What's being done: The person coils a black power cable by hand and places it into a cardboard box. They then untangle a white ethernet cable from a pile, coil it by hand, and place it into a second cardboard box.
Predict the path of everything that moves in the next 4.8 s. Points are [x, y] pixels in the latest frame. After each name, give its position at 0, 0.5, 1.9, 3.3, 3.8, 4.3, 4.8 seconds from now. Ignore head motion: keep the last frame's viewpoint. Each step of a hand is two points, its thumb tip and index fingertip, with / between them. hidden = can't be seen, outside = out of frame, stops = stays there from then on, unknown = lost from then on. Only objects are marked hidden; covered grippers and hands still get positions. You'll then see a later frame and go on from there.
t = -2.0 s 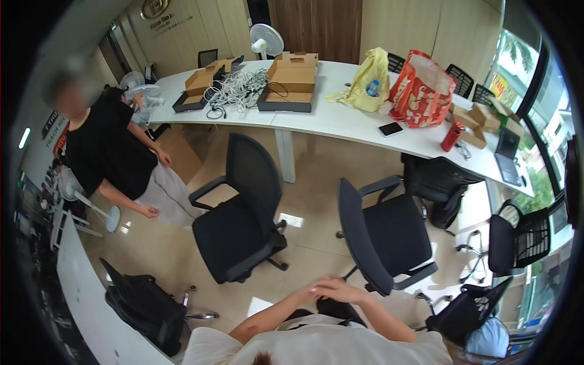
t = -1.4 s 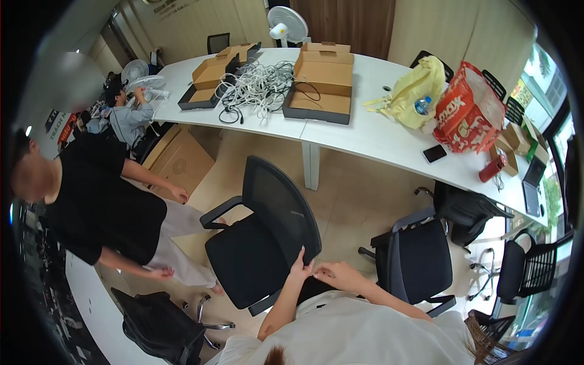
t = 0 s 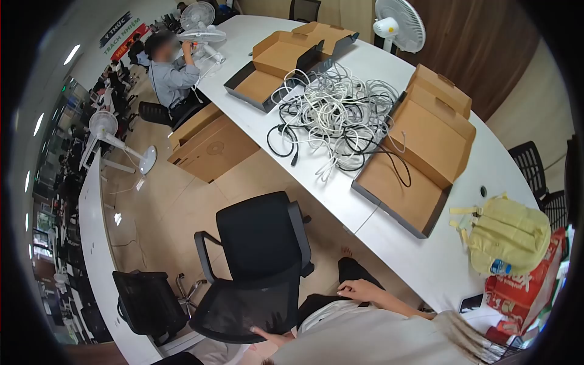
black mesh office chair: [255, 269] [250, 245] [227, 226] [304, 229] stops
left hand: [257, 325]/[259, 323] [251, 276]/[236, 272] [266, 218]/[260, 202] [250, 170]/[258, 166] [211, 168]/[209, 163] [228, 109]/[236, 114] [212, 127]/[209, 124]
right hand: [339, 294]/[340, 291] [371, 250]/[371, 246] [392, 279]/[395, 280] [283, 207]/[293, 202] [232, 186]/[230, 180] [268, 156]/[268, 149] [280, 150]/[280, 145]

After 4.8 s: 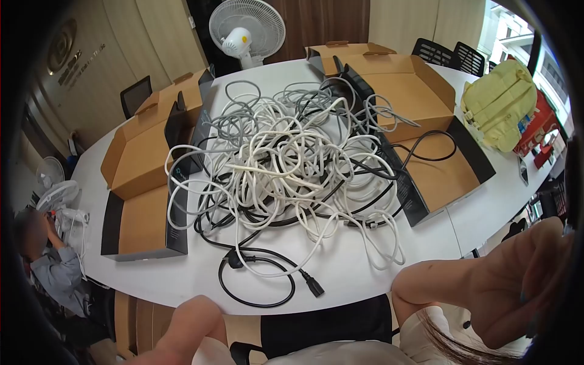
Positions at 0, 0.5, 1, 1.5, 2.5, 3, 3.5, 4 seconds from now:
black power cable: [248, 258] [248, 258] [248, 258] [248, 258] [243, 256] [239, 258] [236, 263] [232, 268]
tangled pile of white, grey and black cables: [287, 160] [287, 160] [287, 160] [287, 160] [274, 160] [274, 148] [271, 161] [271, 161]

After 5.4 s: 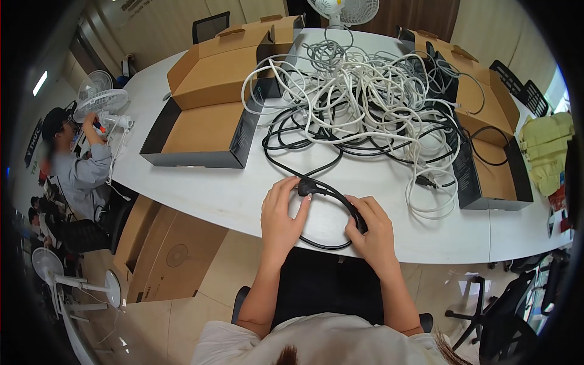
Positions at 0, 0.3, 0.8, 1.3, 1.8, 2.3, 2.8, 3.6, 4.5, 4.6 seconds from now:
black power cable: [310, 182] [303, 186] [325, 186] [332, 185] [316, 183] [319, 172] [321, 170] [317, 160] [313, 154] [317, 153]
tangled pile of white, grey and black cables: [356, 100] [356, 100] [356, 100] [356, 100] [356, 100] [372, 95] [367, 88] [375, 79] [370, 81] [370, 81]
left hand: [308, 197]/[298, 182] [305, 197]/[294, 184] [305, 231]/[307, 213] [278, 228]/[284, 206] [275, 196]/[272, 196] [255, 180]/[265, 188] [256, 184]/[263, 191] [251, 183]/[260, 188] [248, 186]/[260, 189] [256, 188]/[270, 191]
right hand: [353, 222]/[352, 200] [347, 229]/[339, 205] [374, 217]/[374, 198] [402, 198]/[399, 186] [342, 181]/[341, 149] [324, 134]/[342, 98] [353, 131]/[347, 83] [356, 96]/[356, 64] [400, 192]/[405, 168] [376, 200]/[379, 171]

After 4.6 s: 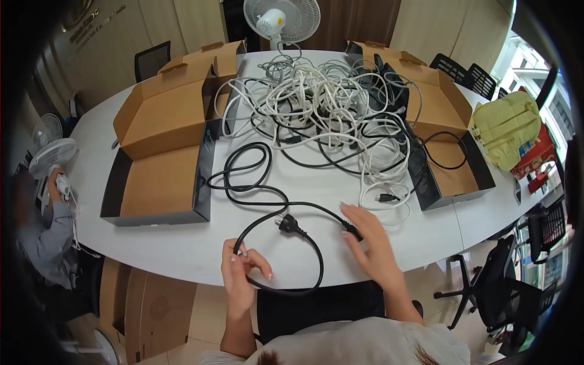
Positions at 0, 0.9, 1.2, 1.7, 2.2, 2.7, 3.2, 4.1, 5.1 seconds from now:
black power cable: [283, 206] [282, 226] [279, 227] [280, 228] [296, 229] [313, 238] [302, 243] [262, 218] [316, 290]
left hand: [232, 253]/[245, 251] [203, 274]/[204, 257] [190, 269]/[200, 250] [222, 270]/[234, 258] [220, 260]/[246, 268] [274, 248]/[335, 253] [303, 266]/[316, 256] [141, 303]/[142, 311] [140, 266]/[122, 257]
right hand: [347, 236]/[345, 210] [386, 217]/[382, 201] [386, 220]/[381, 206] [296, 267]/[304, 253] [341, 254]/[340, 245] [335, 284]/[322, 281] [343, 241]/[324, 233] [492, 144]/[482, 136] [535, 214]/[533, 213]

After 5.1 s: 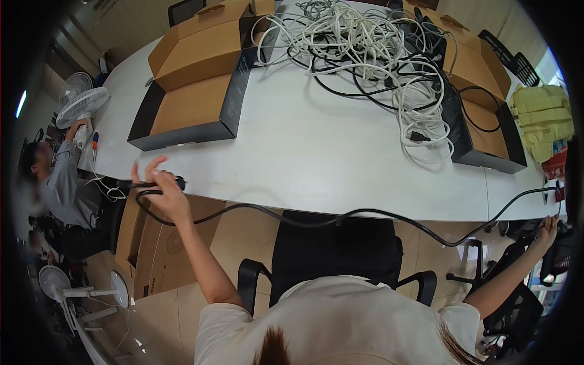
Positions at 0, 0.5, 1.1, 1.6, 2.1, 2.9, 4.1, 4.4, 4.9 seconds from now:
black power cable: [333, 219] [346, 302] [394, 198] [387, 160] [357, 152] [370, 167] [387, 178] [372, 149] [288, 130]
left hand: [156, 171]/[140, 162] [245, 302]/[256, 287] [329, 259]/[330, 269] [320, 240]/[310, 227] [295, 191]/[290, 200] [306, 115]/[223, 112] [359, 222]/[384, 158] [320, 238]/[349, 217] [158, 165]/[158, 141]

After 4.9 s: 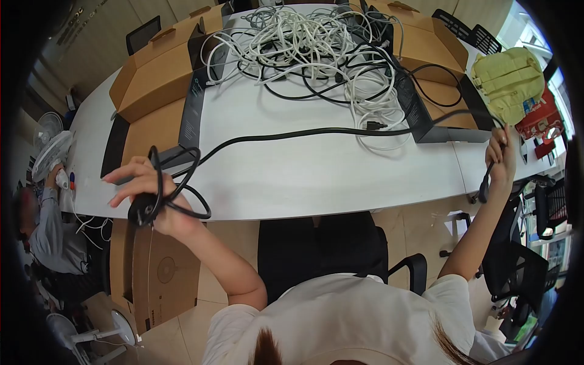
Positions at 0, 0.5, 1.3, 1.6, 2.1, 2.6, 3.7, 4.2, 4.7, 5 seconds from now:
black power cable: [228, 146] [288, 168] [298, 187] [188, 151] [307, 179] [304, 197] [315, 175] [343, 165] [334, 154] [336, 153]
left hand: [124, 198]/[121, 175] [306, 154]/[301, 132] [223, 293]/[274, 298] [105, 207]/[94, 169] [335, 222]/[334, 170] [255, 296]/[283, 301] [349, 227]/[353, 225] [354, 208]/[355, 192] [315, 164]/[316, 152] [323, 169]/[315, 153]
right hand: [508, 124]/[505, 138] [543, 180]/[532, 190] [506, 57]/[504, 74] [410, 118]/[422, 133] [417, 199]/[447, 181] [354, 187]/[382, 165] [357, 164]/[339, 177] [366, 157]/[379, 163] [339, 179]/[369, 128] [346, 156]/[366, 126]

